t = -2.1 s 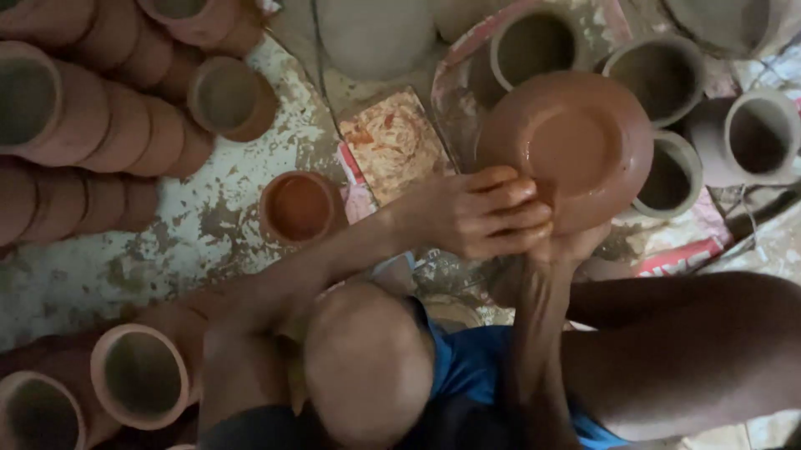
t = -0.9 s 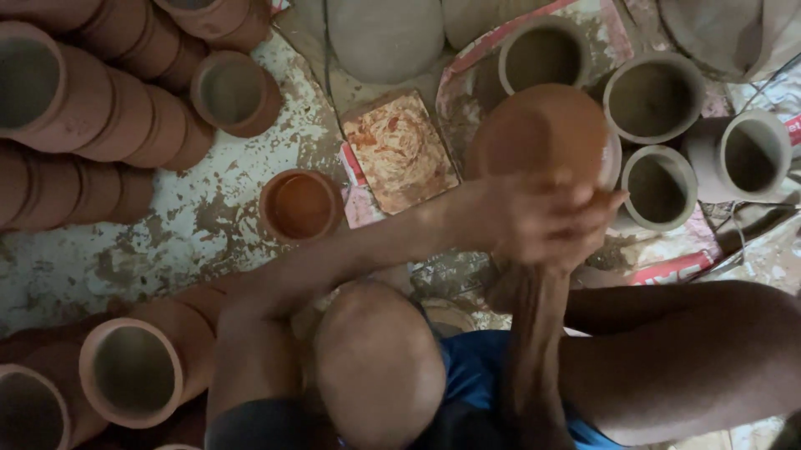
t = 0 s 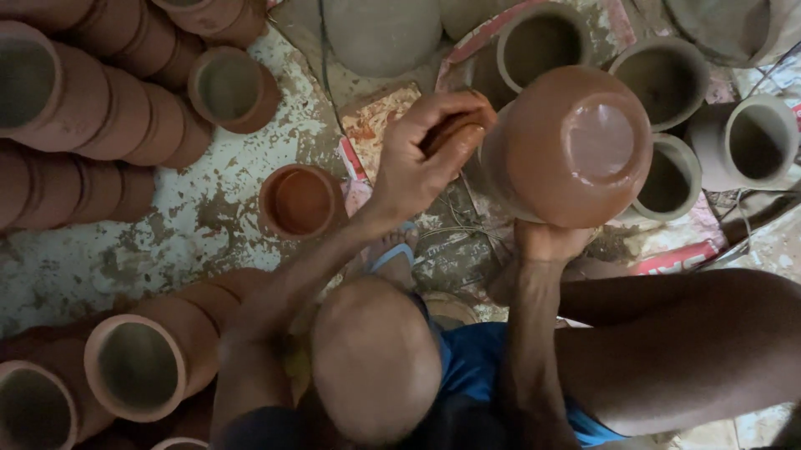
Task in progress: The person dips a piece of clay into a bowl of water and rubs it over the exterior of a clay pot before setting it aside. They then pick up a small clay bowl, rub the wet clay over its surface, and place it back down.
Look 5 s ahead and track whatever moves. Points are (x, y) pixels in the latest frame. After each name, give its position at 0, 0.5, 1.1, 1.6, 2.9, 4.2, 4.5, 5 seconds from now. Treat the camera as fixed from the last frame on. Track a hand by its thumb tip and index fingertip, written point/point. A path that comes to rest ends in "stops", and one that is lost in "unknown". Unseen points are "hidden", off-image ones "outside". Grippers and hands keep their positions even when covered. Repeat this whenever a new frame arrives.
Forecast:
clay pot: (566, 148) (541, 158) (486, 169) (489, 175) (475, 166) (466, 170) (459, 179) (455, 174)
wet orange lump of clay: (458, 125) (527, 147) (493, 214) (499, 162) (484, 177) (473, 215) (503, 148) (485, 126)
left hand: (476, 135)/(484, 117) (524, 184)/(544, 168) (480, 238)/(499, 230) (490, 193)/(506, 185) (476, 193)/(488, 185) (479, 219)/(496, 211) (491, 169)/(498, 162) (492, 148)/(505, 137)
right hand: (597, 192)/(573, 159) (618, 183)/(585, 144) (582, 170)/(493, 161) (577, 168)/(485, 156) (567, 167)/(473, 158) (568, 170)/(475, 151) (556, 174)/(467, 160) (544, 189)/(464, 178)

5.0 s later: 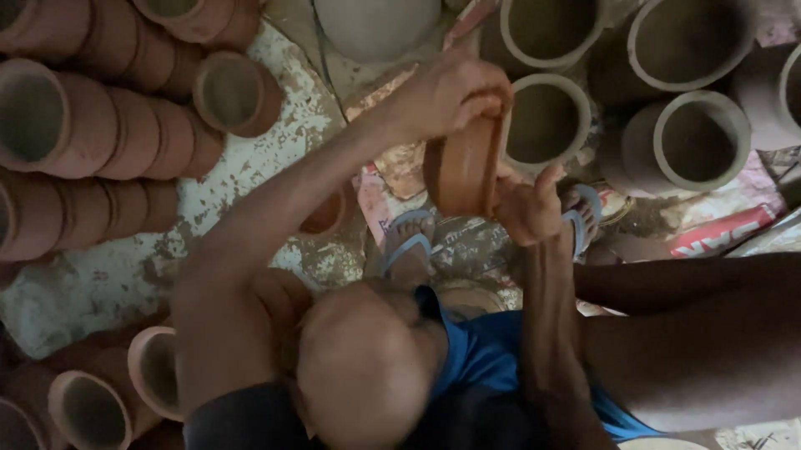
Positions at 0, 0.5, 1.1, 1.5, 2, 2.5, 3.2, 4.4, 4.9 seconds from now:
clay pot: (466, 153) (482, 145) (475, 170) (479, 151) (472, 171) (471, 162) (474, 155) (466, 149) (453, 149)
wet orange lump of clay: (491, 98) (489, 171) (506, 137) (478, 183) (489, 141) (511, 101) (463, 197) (456, 189) (476, 202)
left hand: (500, 121)/(514, 107) (480, 185)/(494, 182) (498, 172)/(514, 166) (477, 204)/(495, 200) (474, 158)/(496, 153) (509, 121)/(510, 117) (470, 203)/(480, 198) (462, 202)/(477, 192) (471, 206)/(493, 191)
right hand: (566, 161)/(477, 156) (576, 145)/(482, 126) (572, 153)/(479, 139) (577, 145)/(484, 129) (571, 148)/(474, 137) (567, 159)/(478, 136) (580, 147)/(486, 131) (578, 143)/(490, 113) (565, 149)/(477, 123)

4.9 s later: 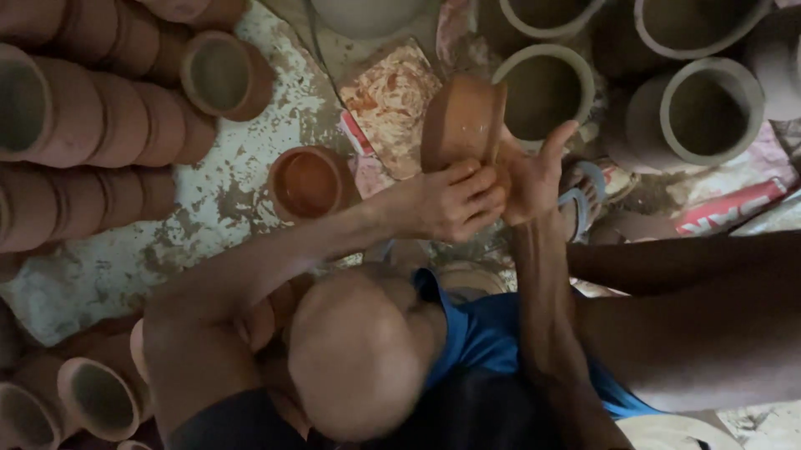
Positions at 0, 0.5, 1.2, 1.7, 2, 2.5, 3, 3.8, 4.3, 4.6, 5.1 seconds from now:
clay pot: (464, 131) (475, 134) (424, 131) (417, 102) (424, 103) (419, 110) (427, 112) stops
wet orange lump of clay: (486, 188) (476, 168) (347, 23) (326, 53) (383, 66) (413, 69) (404, 126) (400, 144) (386, 130) (439, 106) (461, 135)
left hand: (481, 191)/(504, 176) (477, 179)/(497, 168) (376, 9)/(379, 29) (325, 42)/(339, 31) (394, 64)/(396, 52) (412, 97)/(427, 77) (413, 119)/(413, 115) (398, 155)/(416, 144) (392, 140)/(404, 128) (450, 112)/(450, 107) (459, 133)/(459, 119)
right hand: (583, 132)/(490, 105) (599, 134)/(477, 109) (458, 103)/(413, 117) (383, 152)/(393, 122) (412, 163)/(407, 118) (428, 156)/(425, 131) (436, 139)/(434, 116) (544, 109)/(540, 85) (550, 107)/(547, 78) (555, 108)/(553, 76) (560, 110)/(560, 78)

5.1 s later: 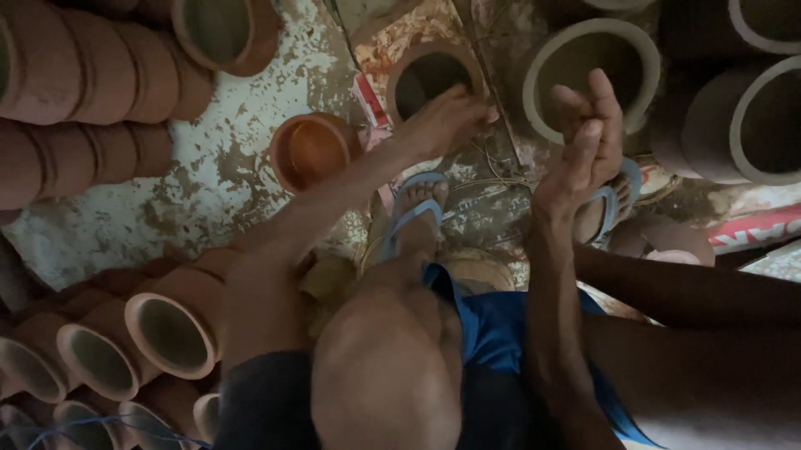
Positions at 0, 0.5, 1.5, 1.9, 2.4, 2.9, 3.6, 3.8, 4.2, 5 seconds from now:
clay pot: (436, 90) (436, 90) (436, 90) (436, 90) (436, 90) (436, 90) (409, 86) (364, 27) (306, 10) outside
wet orange lump of clay: (474, 121) (391, 102) (431, 157) (467, 104) (385, 117) (373, 108) (271, 96) (275, 117) (281, 114) (317, 111)
left hand: (473, 119)/(474, 103) (377, 130)/(401, 115) (430, 154)/(428, 148) (469, 102)/(472, 94) (374, 134)/(398, 125) (369, 127)/(390, 120) (284, 86)/(267, 76) (283, 109)/(271, 98) (290, 108)/(284, 106) (329, 107)/(321, 97)
right hand: (596, 124)/(601, 77) (599, 128)/(605, 78) (580, 127)/(585, 78) (577, 129)/(582, 79) (573, 128)/(576, 82) (522, 105)/(524, 67) (387, 120)/(376, 72) (372, 71)/(348, 52) unknown

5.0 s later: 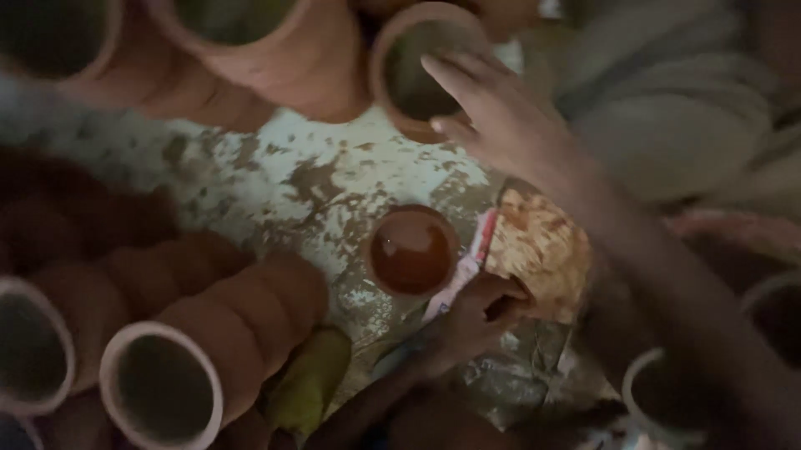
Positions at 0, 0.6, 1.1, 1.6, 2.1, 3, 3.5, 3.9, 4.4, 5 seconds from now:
clay pot: (776, 306) outside outside (790, 289) (676, 349) (665, 371) (678, 363) (660, 366) (655, 370) (724, 391)
wet orange lump of clay: (507, 302) (578, 364) (577, 376) (567, 374) (672, 390) outside outside outside outside outside
left hand: (523, 310)/(523, 298) (584, 370)/(588, 356) (582, 385)/(589, 369) (572, 384)/(575, 368) (677, 390)/(699, 362) outside outside outside outside outside
right hand: (449, 125)/(446, 55) (763, 339)/(781, 335) outside outside outside outside outside outside outside outside

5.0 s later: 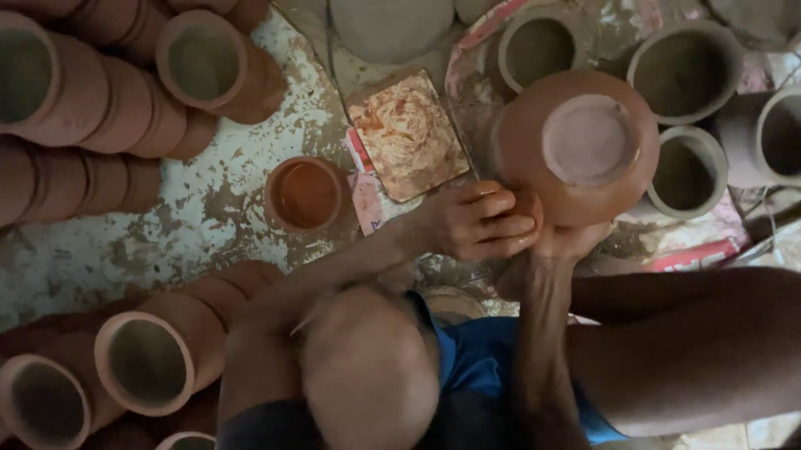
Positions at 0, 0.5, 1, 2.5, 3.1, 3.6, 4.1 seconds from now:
clay pot: (574, 148) (590, 168) (568, 165) (575, 165) (586, 177) (578, 170) (562, 170)
wet orange lump of clay: (519, 212) (491, 159) (590, 163) (588, 161) (607, 177) (566, 200) (590, 132)
left hand: (512, 210)/(524, 211) (503, 154)/(504, 140) (574, 174)/(584, 157) (565, 194)/(589, 175) (566, 204)/(593, 206) (543, 236)/(570, 220) (560, 191)/(585, 187)
right hand: (620, 205)/(592, 165) (627, 232)/(616, 197) (615, 218)/(619, 192) (649, 208)/(618, 162) (645, 206)/(613, 162) (591, 258)/(568, 222) (592, 255)/(568, 221)

